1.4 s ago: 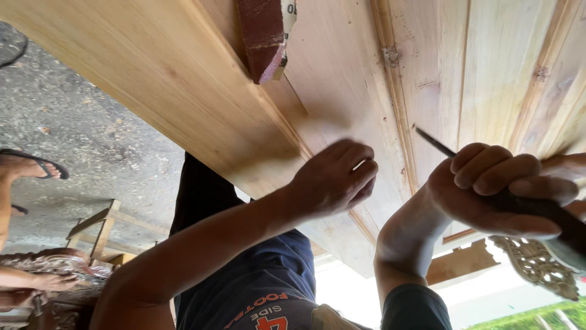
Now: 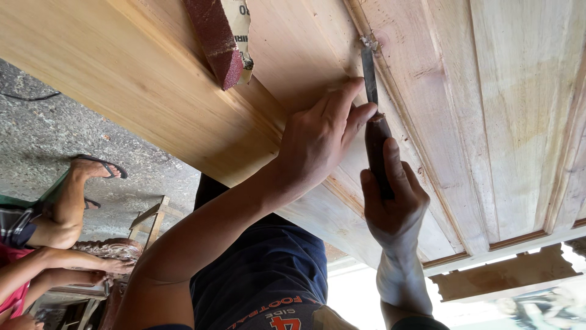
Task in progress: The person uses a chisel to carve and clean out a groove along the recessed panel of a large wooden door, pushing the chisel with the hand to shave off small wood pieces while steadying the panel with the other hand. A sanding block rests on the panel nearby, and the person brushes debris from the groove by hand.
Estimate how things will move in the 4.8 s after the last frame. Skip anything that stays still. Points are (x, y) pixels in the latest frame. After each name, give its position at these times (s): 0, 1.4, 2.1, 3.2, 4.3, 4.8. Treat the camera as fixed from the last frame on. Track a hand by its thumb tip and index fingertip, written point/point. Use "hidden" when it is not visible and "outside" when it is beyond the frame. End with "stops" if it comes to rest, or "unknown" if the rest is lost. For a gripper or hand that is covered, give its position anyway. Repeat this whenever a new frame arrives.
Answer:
chisel with dark wooden handle: (376, 124) (474, 97) (462, 85) (404, 133) (402, 113) (400, 111)
left hand: (372, 110)/(358, 83) (346, 133)/(337, 105) (344, 131)/(342, 96) (398, 124)/(387, 99) (399, 119)/(382, 69) (398, 119)/(380, 68)
right hand: (369, 173)/(396, 141) outside/(564, 137) outside/(549, 108) (400, 182)/(433, 159) (400, 150)/(413, 151) (397, 146)/(411, 146)

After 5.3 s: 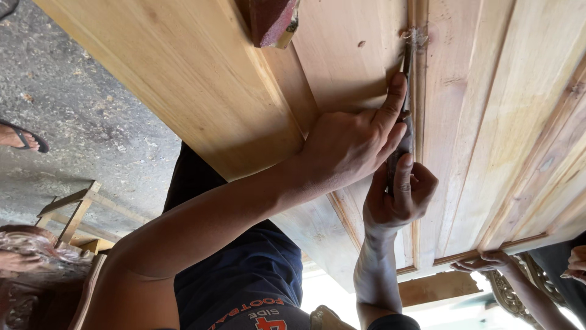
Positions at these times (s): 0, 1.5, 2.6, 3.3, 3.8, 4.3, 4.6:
left hand: (402, 133)/(396, 77) (405, 121)/(400, 64) (403, 129)/(398, 72) (406, 127)/(400, 69) (408, 152)/(401, 95) stops
right hand: (389, 163)/(409, 160) (393, 151)/(414, 146) (394, 159)/(411, 152) (394, 153)/(413, 144) (394, 171)/(409, 165) stops

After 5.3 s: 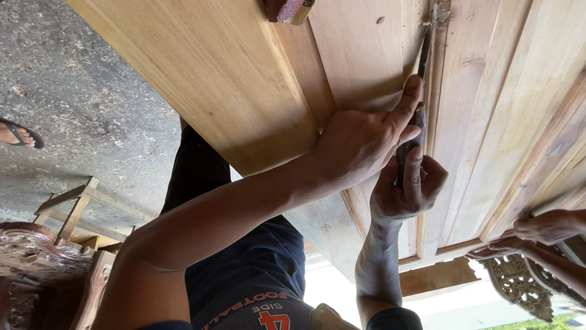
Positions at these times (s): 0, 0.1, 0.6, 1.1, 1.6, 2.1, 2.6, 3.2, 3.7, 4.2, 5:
chisel with dark wooden handle: (418, 112) (419, 109) (417, 113) (416, 112) (418, 104) (422, 94) (419, 101) (421, 97) stops
left hand: (415, 133)/(413, 76) (416, 133)/(414, 75) (413, 136)/(413, 76) (413, 135)/(411, 77) (417, 130)/(415, 72) (417, 127)/(415, 65) (413, 131)/(412, 71) (417, 125)/(416, 63) (420, 124)/(411, 58) (419, 122)/(416, 60) (418, 123)/(411, 62)
right hand: (403, 157)/(421, 149) (404, 153)/(423, 147) (401, 155)/(420, 149) (399, 157)/(418, 150) (400, 153)/(419, 148) (405, 143)/(425, 141) (406, 148)/(424, 143) (404, 139)/(426, 139) (401, 142)/(416, 140) (398, 142)/(417, 140) (401, 136)/(420, 136)

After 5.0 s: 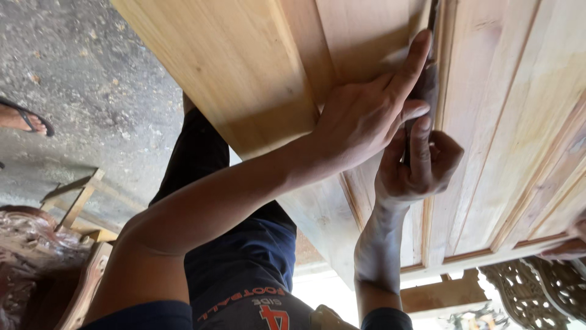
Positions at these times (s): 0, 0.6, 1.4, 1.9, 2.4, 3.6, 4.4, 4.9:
chisel with dark wooden handle: (427, 75) (425, 73) (423, 73) (426, 77) (423, 79) (421, 88) (420, 50) (393, 110)
left hand: (425, 108)/(419, 35) (422, 110)/(420, 36) (417, 116)/(416, 42) (421, 114)/(424, 39) (417, 120)/(417, 49) (412, 134)/(414, 62) (414, 97)/(417, 27) (402, 98)/(398, 32)
right hand: (407, 125)/(427, 120) (406, 129)/(423, 122) (406, 129)/(422, 123) (404, 127)/(424, 119) (403, 131)/(420, 125) (406, 138)/(421, 131) (398, 113)/(425, 105) (390, 164)/(386, 133)

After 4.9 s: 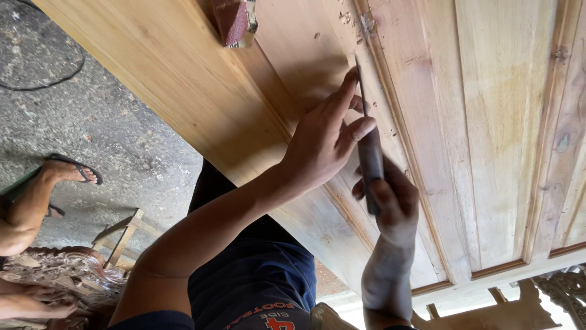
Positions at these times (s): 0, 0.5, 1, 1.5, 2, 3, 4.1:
chisel with dark wooden handle: (368, 133) (374, 122) (376, 113) (372, 109) (387, 153) (372, 115) (367, 120)
left hand: (373, 122)/(356, 71) (352, 96)/(356, 63) (347, 123)/(366, 87) (345, 115)/(363, 83) (363, 114)/(382, 105) (346, 101)/(370, 71) (343, 93)/(367, 57)
right hand: (374, 181)/(371, 153) (382, 180)/(404, 151) (383, 175)/(404, 148) (376, 170)/(399, 142) (388, 257)/(407, 188) (373, 177)/(397, 140) (365, 184)/(392, 149)

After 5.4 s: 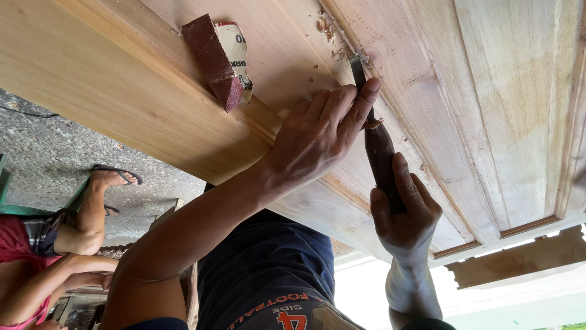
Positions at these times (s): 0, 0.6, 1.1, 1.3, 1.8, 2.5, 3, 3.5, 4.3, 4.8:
chisel with dark wooden handle: (375, 130) (354, 122) (371, 130) (374, 133) (363, 140) (382, 126) (375, 124) (375, 123) (317, 91) (407, 147)
left hand: (349, 109)/(368, 85) (340, 103)/(350, 78) (348, 110)/(367, 85) (351, 110)/(370, 84) (344, 107)/(352, 76) (344, 108)/(367, 82) (342, 108)/(362, 82) (342, 107)/(361, 80) (312, 109)/(301, 72) (345, 35)/(340, 41)
right hand: (379, 187)/(402, 153) (360, 178)/(383, 144) (375, 188)/(397, 153) (379, 193)/(402, 156) (364, 188)/(389, 156) (377, 178)/(404, 150) (371, 177)/(400, 150) (372, 176)/(400, 147) (330, 162)/(356, 127) (400, 195)/(427, 171)

